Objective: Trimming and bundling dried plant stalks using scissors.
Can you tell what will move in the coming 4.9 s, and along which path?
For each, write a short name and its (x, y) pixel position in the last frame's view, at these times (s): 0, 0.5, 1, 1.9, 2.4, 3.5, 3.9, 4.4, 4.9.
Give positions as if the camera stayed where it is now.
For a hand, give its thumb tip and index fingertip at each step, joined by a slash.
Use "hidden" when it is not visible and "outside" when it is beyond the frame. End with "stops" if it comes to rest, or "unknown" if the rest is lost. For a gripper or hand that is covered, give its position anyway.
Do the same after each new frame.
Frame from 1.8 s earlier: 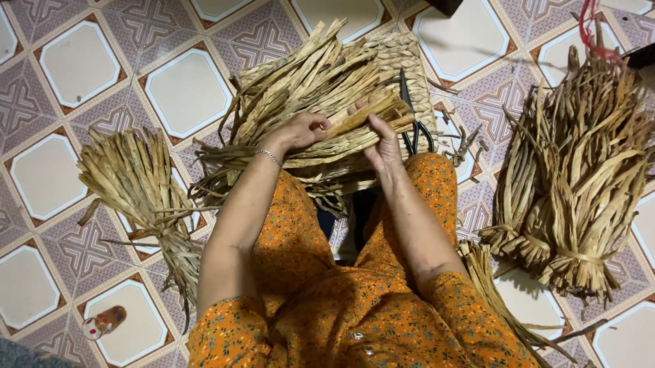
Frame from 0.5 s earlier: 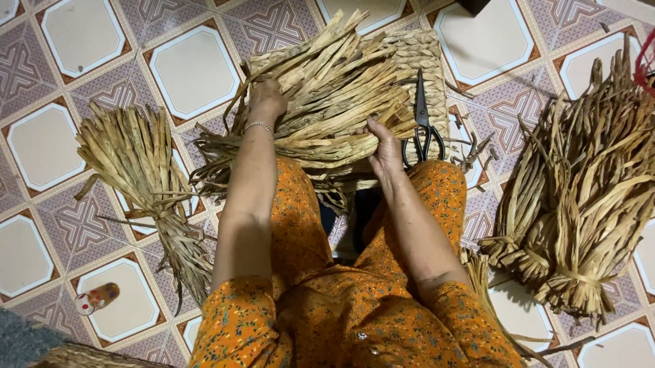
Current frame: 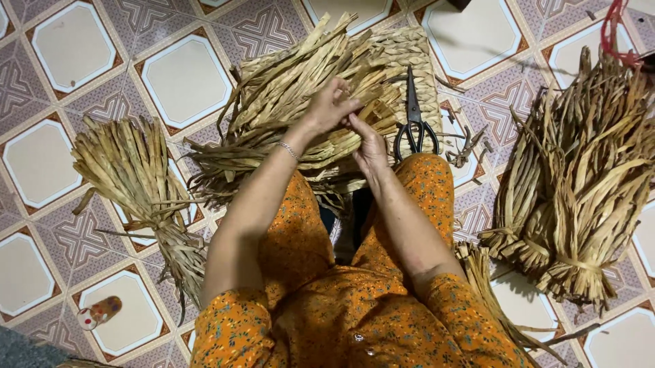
bunch of long dried stalks: (327, 148) (330, 147) (326, 147) (329, 139) (328, 145) (316, 130) (285, 106) (99, 133) outside
left hand: (357, 99)/(351, 93) (354, 109)/(351, 102) (331, 78)/(334, 68) (351, 135)/(342, 93) (336, 102)/(331, 88) (333, 141)/(337, 91) (288, 117)/(282, 94) (104, 99)/(98, 98) outside
right hand: (351, 118)/(347, 117) (360, 118)/(352, 113) (361, 116)/(354, 115) (380, 103)/(369, 97) (363, 116)/(360, 114) (373, 100)/(366, 99) (319, 127)/(324, 94) (289, 153)/(286, 125) (293, 152)/(291, 122)

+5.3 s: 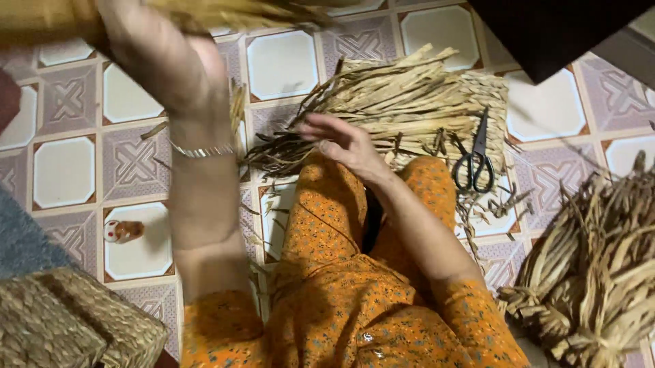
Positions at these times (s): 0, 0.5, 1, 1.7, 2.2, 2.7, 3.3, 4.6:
black scissors: (478, 151) (478, 151) (478, 151) (478, 151) (488, 169) (488, 170) (524, 213) (521, 221)
bunch of long dried stalks: (174, 12) (373, 158) (435, 164) (415, 154) (381, 145) (367, 147) stops
left hand: outside (298, 155)/(313, 155) (397, 216)/(397, 171) (411, 176)/(418, 155) (393, 144)/(386, 162) (389, 155)/(382, 157) (389, 153)/(383, 153) (384, 156)/(379, 156)
right hand: (323, 146)/(310, 116) (438, 141)/(436, 118) (427, 149)/(429, 144) (469, 149)/(463, 151) (465, 191)/(479, 188) (475, 190)/(497, 183) (537, 233)/(505, 204) (522, 237)/(508, 211)

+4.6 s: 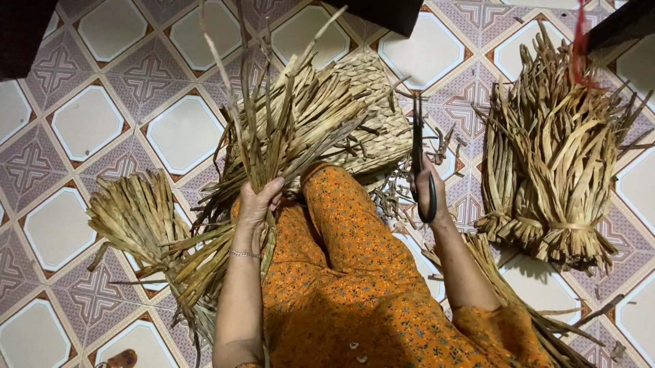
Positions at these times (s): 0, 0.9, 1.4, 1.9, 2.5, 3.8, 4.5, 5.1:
black scissors: (419, 158) (406, 159) (412, 158) (389, 169) (384, 165) (395, 146) (366, 181) (370, 167)
bunch of long dried stalks: (261, 179) (259, 179) (258, 180) (256, 181) (255, 180) (273, 188) (269, 191) (275, 192)
left hand: (281, 180)/(279, 182) (277, 179)/(278, 177) (277, 183)/(275, 178) (273, 178)/(267, 182) (271, 176)/(266, 183) (284, 181)/(286, 200) (277, 178)/(282, 197) (289, 181)/(290, 197)
right hand: (424, 173)/(411, 154) (415, 165)/(402, 152) (417, 169)/(402, 166) (387, 188)/(392, 162) (387, 177)/(380, 166) (399, 164)/(383, 147) (366, 197)/(366, 171) (378, 191)/(367, 167)

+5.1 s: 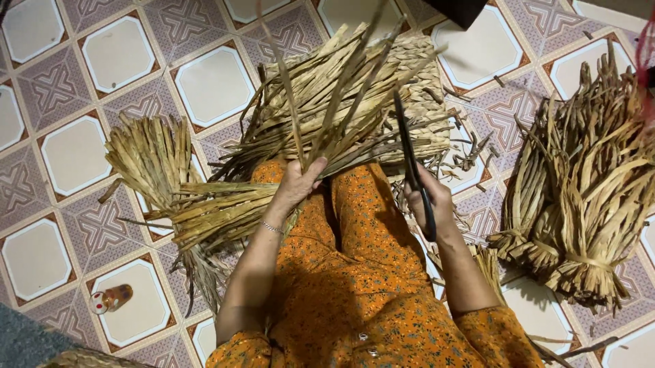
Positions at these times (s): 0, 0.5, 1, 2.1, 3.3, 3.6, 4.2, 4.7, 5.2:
black scissors: (411, 166) (407, 149) (434, 136) (456, 129) (427, 151) (419, 154) (424, 130) (323, 197) (264, 210)
bunch of long dried stalks: (305, 169) (308, 173) (308, 174) (307, 183) (271, 159) (269, 159) (258, 154) (259, 156) (261, 165)
left hand: (321, 161)/(317, 177) (327, 168)/(320, 183) (328, 170)/(325, 181) (318, 197)/(325, 165) (285, 152)/(285, 170) (286, 156)/(285, 169) (263, 144)/(273, 151) (273, 149)/(275, 157) (283, 161)/(280, 162)
right hand: (415, 192)/(405, 165) (405, 168)/(394, 162) (425, 153)/(410, 132) (446, 158)/(441, 124) (459, 147)/(443, 150) (441, 147)/(440, 145) (426, 151)/(447, 130) (398, 199)/(391, 171) (355, 209)/(356, 176)

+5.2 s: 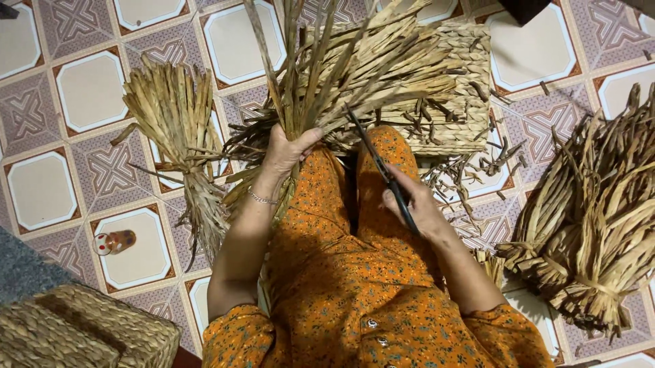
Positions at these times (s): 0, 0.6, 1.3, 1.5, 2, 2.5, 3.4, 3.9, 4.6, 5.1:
black scissors: (383, 170) (386, 161) (423, 155) (478, 133) (457, 125) (442, 121) stops
bunch of long dried stalks: (295, 131) (302, 131) (297, 126) (298, 120) (311, 115) (325, 108) (376, 136) (353, 146) (516, 211) (488, 328)
left hand: (319, 131)/(315, 133) (325, 138)/(322, 136) (323, 133)/(318, 131) (317, 122)/(312, 127) (319, 122)/(319, 124) (351, 123)/(338, 89) (320, 145)/(327, 123) (316, 133)/(321, 137) (381, 175)/(409, 138) (327, 71)/(328, 55)
right hand: (382, 196)/(389, 162) (385, 185)/(393, 150) (419, 172)/(421, 153) (462, 143)/(477, 128) (444, 147)/(460, 128) (415, 134)/(419, 130) (462, 100)/(455, 105) (620, 148)/outside (527, 216)/(541, 233) (481, 341)/(495, 327)

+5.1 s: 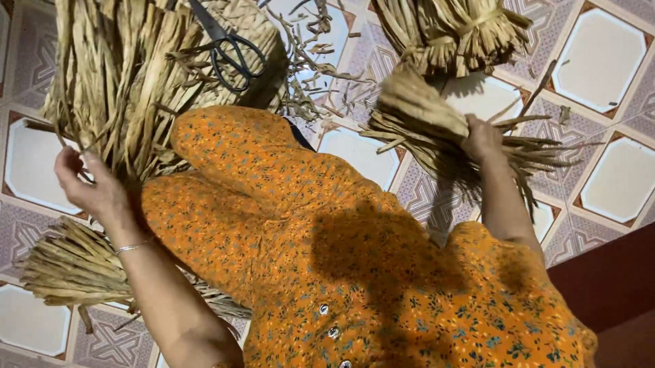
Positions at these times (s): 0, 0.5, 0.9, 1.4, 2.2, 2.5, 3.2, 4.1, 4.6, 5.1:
bunch of long dried stalks: (461, 128) (451, 136) (437, 126) (443, 146) (430, 149) (425, 148) outside stops
bunch of dried stalks: hidden hidden hidden hidden (150, 130) (142, 130) (43, 181) (148, 188) (193, 220) (200, 219)
left hand: (89, 158)/(69, 148) (95, 160)/(82, 156) (124, 163)/(97, 153) (141, 155)/(97, 146) (172, 147)/(151, 139) (159, 156)/(139, 132) (81, 186)/(34, 160) (196, 187)/(112, 139) (249, 219)/(172, 170) (216, 228)/(154, 198)
right hand: (467, 142)/(464, 119) (463, 149)/(456, 132) (451, 140)/(442, 114) (436, 166)/(461, 125) (428, 160)/(454, 105) (427, 161)/(451, 104) (213, 159)/(205, 131) (153, 178)/(157, 159) (248, 26)/(201, 20) (244, 75)/(214, 60)

